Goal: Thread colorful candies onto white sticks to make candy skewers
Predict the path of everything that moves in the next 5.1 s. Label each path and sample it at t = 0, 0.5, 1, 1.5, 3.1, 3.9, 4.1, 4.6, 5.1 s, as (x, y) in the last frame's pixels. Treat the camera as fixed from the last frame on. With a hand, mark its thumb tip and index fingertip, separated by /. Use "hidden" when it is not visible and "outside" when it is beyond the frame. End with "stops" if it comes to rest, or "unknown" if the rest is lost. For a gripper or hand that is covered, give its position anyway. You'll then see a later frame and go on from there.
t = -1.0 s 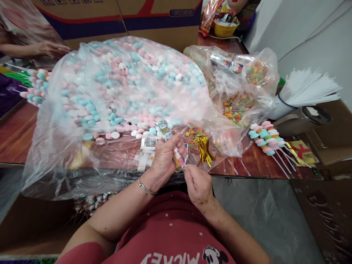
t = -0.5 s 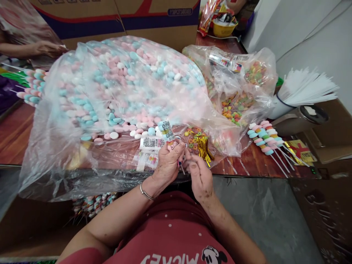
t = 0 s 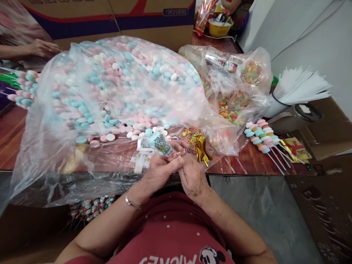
candy skewer in printed wrapper: (166, 148) (149, 185) (175, 163) (161, 166) (158, 183) (155, 201) (148, 153) hidden hidden
gold twist tie: hidden hidden hidden hidden (179, 161) (161, 162) (151, 173) hidden hidden
left hand: (177, 155)/(179, 146) (177, 183)/(172, 186) (170, 168)/(172, 174) (172, 151)/(167, 156) (175, 183)/(179, 180) (103, 173)/(150, 189) (131, 177)/(147, 195) unknown
right hand: (180, 163)/(173, 162) (174, 173)/(175, 175) (185, 159)/(186, 168) unknown

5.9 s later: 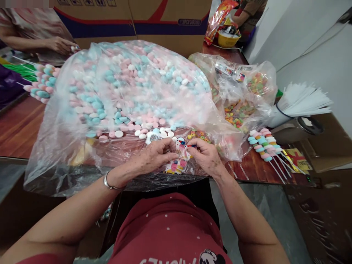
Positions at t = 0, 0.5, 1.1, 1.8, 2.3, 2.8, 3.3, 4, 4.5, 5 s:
pastel candy skewer: hidden hidden (271, 145) (215, 156) (213, 157) (208, 165) (203, 170) (194, 167) (186, 172) (190, 163)
clear printed candy wrapper: (177, 149) (178, 162) (185, 165) (171, 162) (171, 164) (169, 164) (169, 166) (168, 165) (168, 164) (170, 155)
left hand: (177, 153)/(172, 156) (184, 162)/(181, 169) (183, 166)/(183, 170) (172, 163)/(168, 165) (171, 165)/(166, 168) (170, 164)/(165, 168) (168, 164)/(163, 169) (169, 164)/(164, 169) (171, 162)/(168, 161) (173, 150)/(174, 152)
right hand: (187, 147)/(185, 148) (194, 155)/(199, 167) (279, 161)/(276, 164) (245, 166)/(241, 161) (244, 165)/(239, 160) (236, 171)/(231, 168) (231, 170)/(223, 170) (220, 168)/(215, 170) (213, 175)/(208, 178) (214, 172)/(209, 175)

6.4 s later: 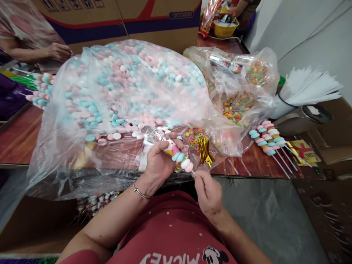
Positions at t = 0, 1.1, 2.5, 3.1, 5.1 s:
pastel candy skewer: (178, 156) (181, 153) (175, 155) (173, 156) (175, 145)
clear printed candy wrapper: (164, 143) (171, 136) (166, 145) (166, 145) (172, 137)
left hand: (171, 143)/(176, 136) (184, 133)/(181, 143) (168, 128)/(167, 137) (170, 131)/(171, 137) (187, 150)/(191, 159)
right hand: (196, 176)/(190, 179) (195, 171)/(189, 176) (191, 172)/(188, 180) (188, 172)/(184, 180) (182, 169)/(176, 172)

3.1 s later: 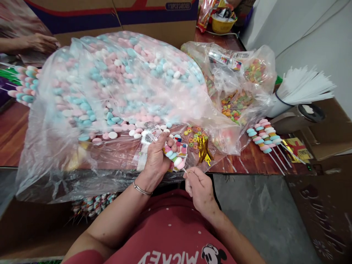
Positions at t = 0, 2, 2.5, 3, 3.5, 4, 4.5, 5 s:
pastel candy skewer: (172, 155) (174, 144) (184, 141) (177, 148) (170, 155) (162, 163) (162, 158) (165, 165)
clear printed candy wrapper: (166, 145) (171, 136) (184, 139) (177, 147) (170, 155) (162, 163) (162, 158) (165, 165)
left hand: (169, 131)/(170, 136) (187, 150)/(191, 159) (191, 170)/(189, 172) (186, 171)/(188, 164) (179, 178)/(180, 180) (176, 149)/(170, 154) (170, 142)/(166, 144) (175, 148)/(169, 152)
right hand: (187, 171)/(183, 179) (182, 169)/(175, 171) (184, 157)/(182, 164) (180, 165)/(181, 171) (185, 179)/(188, 188) (195, 137)/(194, 141) (195, 134)/(193, 134) (202, 126)/(198, 132)

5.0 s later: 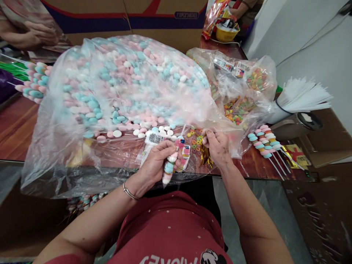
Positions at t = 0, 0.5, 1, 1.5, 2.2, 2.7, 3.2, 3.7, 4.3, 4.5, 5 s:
pastel candy skewer: (170, 165) (189, 168) (192, 166) (181, 173) (179, 173) (179, 173) (171, 177) (166, 186) (153, 206) (156, 151) hidden
clear printed candy wrapper: (170, 165) (187, 171) (190, 169) (181, 173) (179, 173) (179, 173) (171, 177) (166, 186) (153, 206) (156, 149) hidden
gold twist tie: (204, 138) (197, 152) (196, 148) (193, 156) (189, 157) (190, 155) (189, 159) (179, 161) (162, 164) (156, 168) hidden
left hand: (180, 149)/(174, 152) (199, 161)/(194, 167) (194, 166)/(193, 171) (190, 157)/(183, 160) (188, 157)/(182, 158) (192, 157)/(188, 158) (189, 177)/(190, 175) (182, 155)/(186, 159) (104, 179)/(163, 181) (146, 173)/(148, 184) unknown
right hand: (207, 129)/(202, 134) (201, 138)/(202, 140) (201, 143)/(204, 142) (198, 153)/(204, 152) (194, 159)/(192, 157) (193, 158)/(190, 164) (191, 172)/(188, 171) (191, 154)/(188, 158) (166, 159)/(163, 162) (158, 165)/(153, 167) (175, 139)/(175, 133)

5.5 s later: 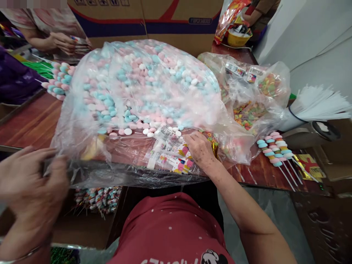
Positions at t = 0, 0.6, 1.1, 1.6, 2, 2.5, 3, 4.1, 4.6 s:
pastel candy skewer with blue ends: hidden hidden hidden (281, 150) (281, 153) (234, 165) (222, 164) (218, 166) (218, 166)
clear printed candy wrapper: (172, 140) (187, 152) (191, 163) (191, 164) (190, 160) (187, 162) (185, 162) stops
left hand: (75, 150)/(72, 144) (190, 157)/(186, 159) (192, 162)/(191, 166) (192, 164)/(193, 165) (189, 162)/(189, 164) (186, 163)/(187, 165) (184, 162)/(183, 166) (182, 162)/(184, 165) (182, 163)/(182, 167)
right hand: (187, 141)/(183, 142) (197, 152)/(195, 153) (205, 154)/(214, 168) (280, 168)/(278, 166) (294, 173)/(289, 169) (260, 175)/(256, 167) (250, 174)/(243, 169) (246, 172)/(240, 166) (245, 172)/(240, 168)

